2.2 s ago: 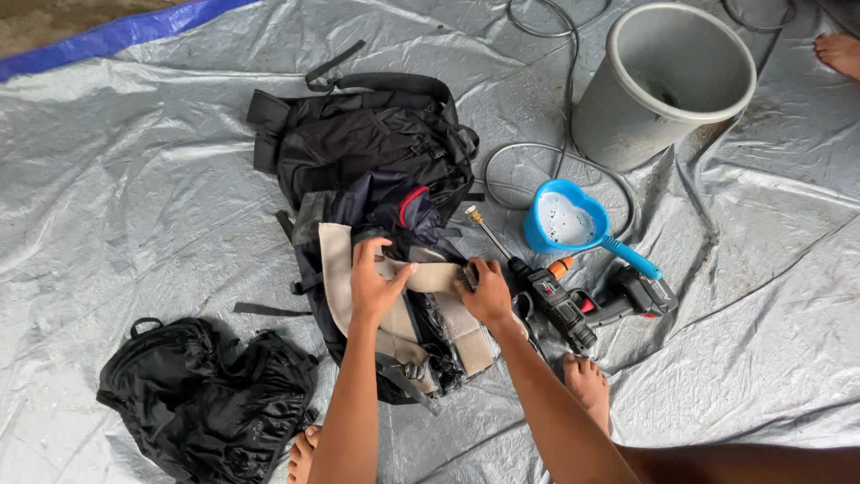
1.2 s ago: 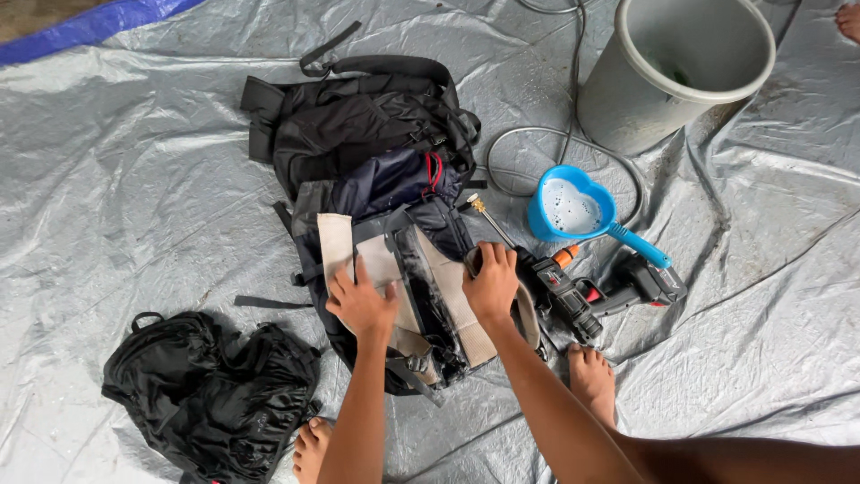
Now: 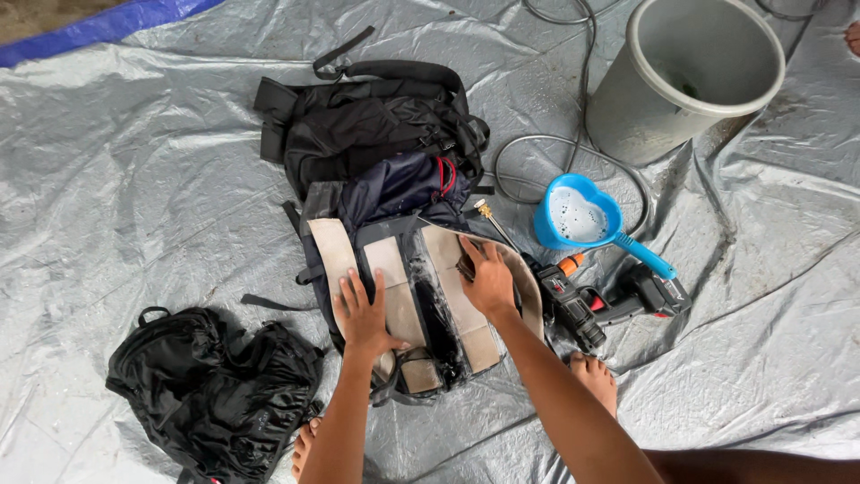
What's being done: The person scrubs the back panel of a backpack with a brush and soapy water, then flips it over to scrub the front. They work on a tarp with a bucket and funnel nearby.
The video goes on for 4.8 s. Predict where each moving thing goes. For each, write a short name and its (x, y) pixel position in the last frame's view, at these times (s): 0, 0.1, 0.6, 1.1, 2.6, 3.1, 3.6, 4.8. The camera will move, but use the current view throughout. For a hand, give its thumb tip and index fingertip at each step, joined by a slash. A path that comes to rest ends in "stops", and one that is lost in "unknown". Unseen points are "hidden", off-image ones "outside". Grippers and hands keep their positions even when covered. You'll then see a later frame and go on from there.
navy backpack with beige padding: (414, 278) (414, 279) (415, 277) (413, 273) (434, 262) (444, 256) (444, 256) (418, 277)
small dark scrub brush: (468, 266) (468, 269) (470, 278) (475, 220) (583, 213) (574, 213) (588, 199) (459, 310)
left hand: (407, 346)/(379, 271) (406, 345)/(386, 274) (405, 344)/(386, 273) (405, 348)/(385, 272) (545, 281)/(551, 247) (552, 273)/(578, 218) (552, 254)/(559, 209) (426, 375)/(396, 299)
right hand: (463, 274)/(462, 236) (461, 276)/(463, 243) (464, 288)/(465, 256) (473, 228)/(456, 206) (578, 227)/(597, 203) (578, 234)/(577, 206) (579, 213)/(601, 184) (445, 312)/(449, 294)

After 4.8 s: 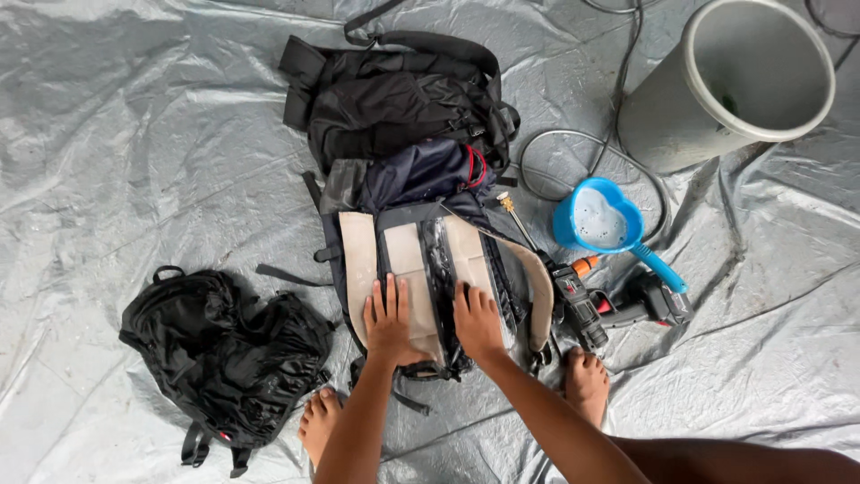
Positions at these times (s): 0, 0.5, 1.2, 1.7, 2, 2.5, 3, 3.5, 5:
small dark scrub brush: (468, 298) (457, 221) (459, 232) (464, 245) (477, 259) (473, 224) (479, 264) (474, 289) (480, 256)
left hand: (428, 357)/(405, 281) (420, 294)/(425, 267) (419, 353)/(418, 272) (426, 353)/(419, 272) (428, 353)/(423, 272) (429, 298)/(428, 265) (425, 284)/(428, 264) (430, 291)/(434, 257) (443, 344)/(452, 249)
right hand: (454, 299)/(459, 282) (445, 218)/(452, 201) (448, 233)/(453, 217) (455, 251)/(456, 228) (467, 262)/(471, 241) (463, 226)/(470, 203) (467, 266)/(473, 246) (462, 293)/(467, 275) (470, 257)/(472, 241)

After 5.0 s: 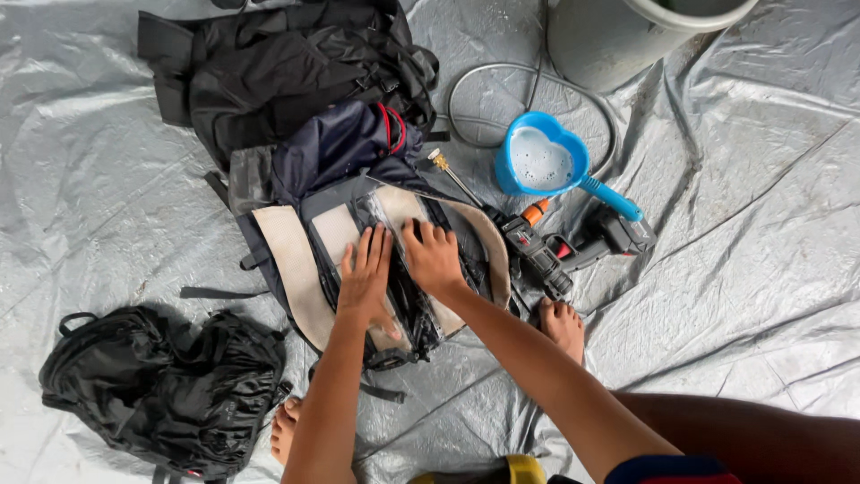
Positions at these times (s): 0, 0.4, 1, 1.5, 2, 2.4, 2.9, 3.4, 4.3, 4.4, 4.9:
small dark scrub brush: (419, 235) (424, 262) (420, 258) (380, 210) (392, 246) (400, 285) (390, 227) (367, 203) (367, 269) (378, 292) (355, 235)
left hand: (401, 335)/(388, 233) (392, 331)/(389, 234) (393, 327)/(390, 234) (400, 336)/(370, 236) (397, 325)/(370, 234) (383, 314)/(371, 233) (395, 331)/(352, 236) (381, 315)/(349, 234) (365, 314)/(337, 242) (357, 311)/(338, 240) (370, 316)/(335, 247)
right hand: (408, 238)/(407, 220) (414, 269)/(415, 247) (411, 264)/(411, 242) (369, 220)/(370, 194) (384, 248)/(381, 228) (393, 295)/(385, 269) (381, 229)/(379, 210) (358, 209)/(353, 188) (358, 276)/(355, 255) (369, 303)/(365, 281) (346, 238)/(343, 218)

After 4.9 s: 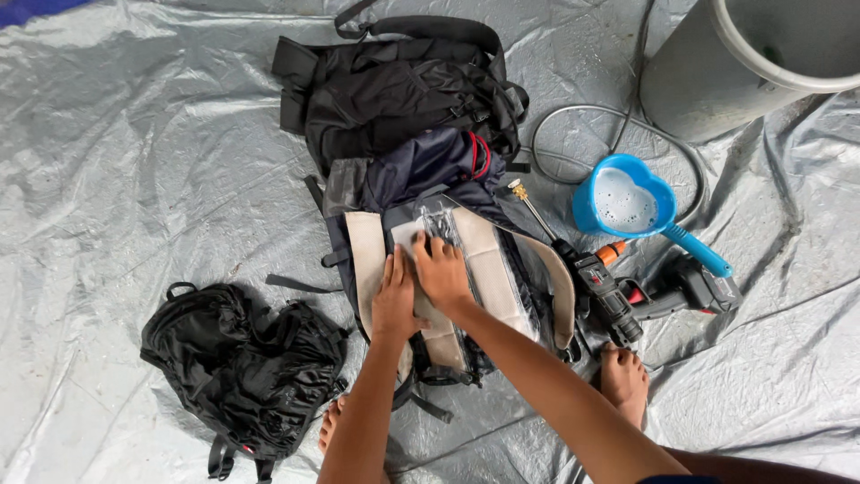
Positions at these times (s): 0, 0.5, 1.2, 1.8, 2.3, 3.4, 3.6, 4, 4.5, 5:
small dark scrub brush: (429, 249) (418, 225) (417, 221) (433, 225) (442, 289) (471, 321) (471, 251) (493, 300) (499, 237) (494, 234)
left hand: (430, 329)/(407, 258) (426, 327)/(404, 256) (428, 328)/(408, 256) (427, 329)/(406, 255) (403, 311)/(406, 252) (421, 309)/(432, 246) (423, 324)/(446, 249) (433, 318)/(450, 249) (439, 326)/(452, 248) (439, 326)/(451, 247)
right hand: (420, 251)/(420, 232) (403, 233)/(410, 210) (402, 226)/(405, 206) (421, 230)/(423, 213) (434, 296)/(429, 275) (461, 329)/(459, 307) (460, 252)/(464, 237) (484, 306)/(487, 288) (488, 241)/(492, 225) (484, 234)/(491, 217)

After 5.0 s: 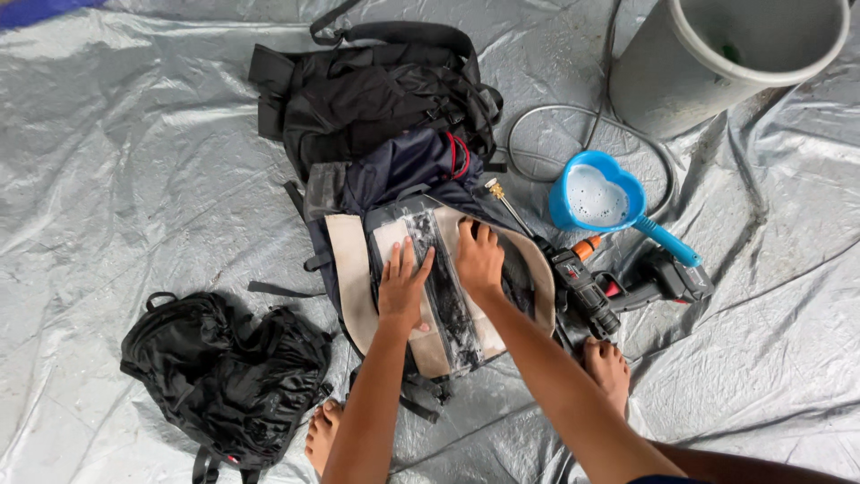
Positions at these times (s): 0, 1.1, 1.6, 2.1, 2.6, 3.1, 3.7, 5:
navy backpack with beige padding: (422, 253) (428, 252) (424, 251) (425, 255) (423, 258) (423, 262) (423, 231) (422, 228)
small dark scrub brush: (473, 234) (443, 295) (436, 324) (434, 310) (427, 295) (421, 326) (424, 296) (421, 275)
left hand: (423, 327)/(432, 248) (408, 312)/(422, 248) (408, 308)/(415, 245) (400, 305)/(409, 243) (431, 365)/(414, 291) (434, 379)/(414, 306) (410, 343)/(403, 271) (414, 348)/(395, 275)
right hand: (463, 234)/(469, 218) (431, 301)/(432, 284) (423, 332)/(426, 310) (421, 318)/(427, 297) (418, 300)/(421, 280) (416, 331)/(415, 310) (416, 301)/(416, 277) (408, 280)/(416, 258)

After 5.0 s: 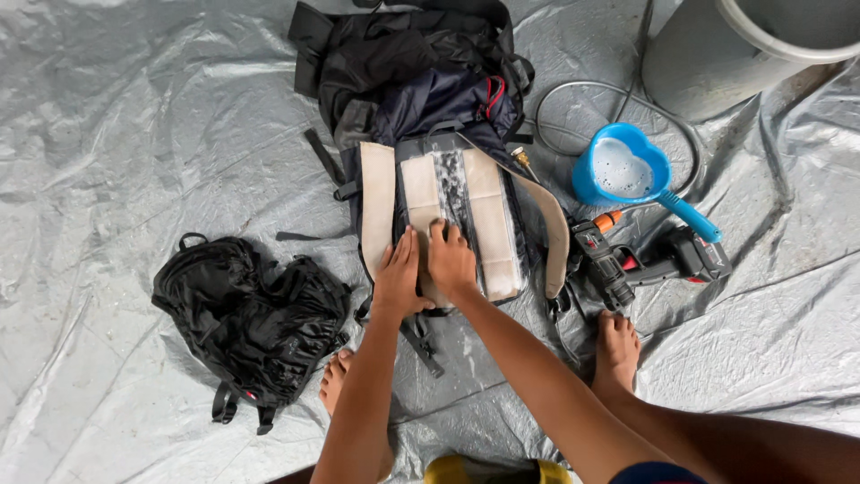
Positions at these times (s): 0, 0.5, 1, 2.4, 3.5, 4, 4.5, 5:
small dark scrub brush: (443, 237) (431, 270) (427, 294) (437, 262) (435, 294) (435, 292) (424, 261) (424, 230)
left hand: (431, 306)/(418, 234) (409, 303)/(410, 238) (403, 271)/(404, 229) (412, 301)/(405, 230) (404, 290)/(413, 227) (407, 295)/(413, 228) (411, 283)/(414, 226) (422, 303)/(414, 234)
right hand: (430, 240)/(440, 219) (421, 276)/(427, 254) (416, 303)/(419, 280) (423, 269)/(431, 246) (425, 300)/(427, 279) (423, 300)/(428, 278) (418, 263)/(417, 248) (415, 236)/(417, 221)

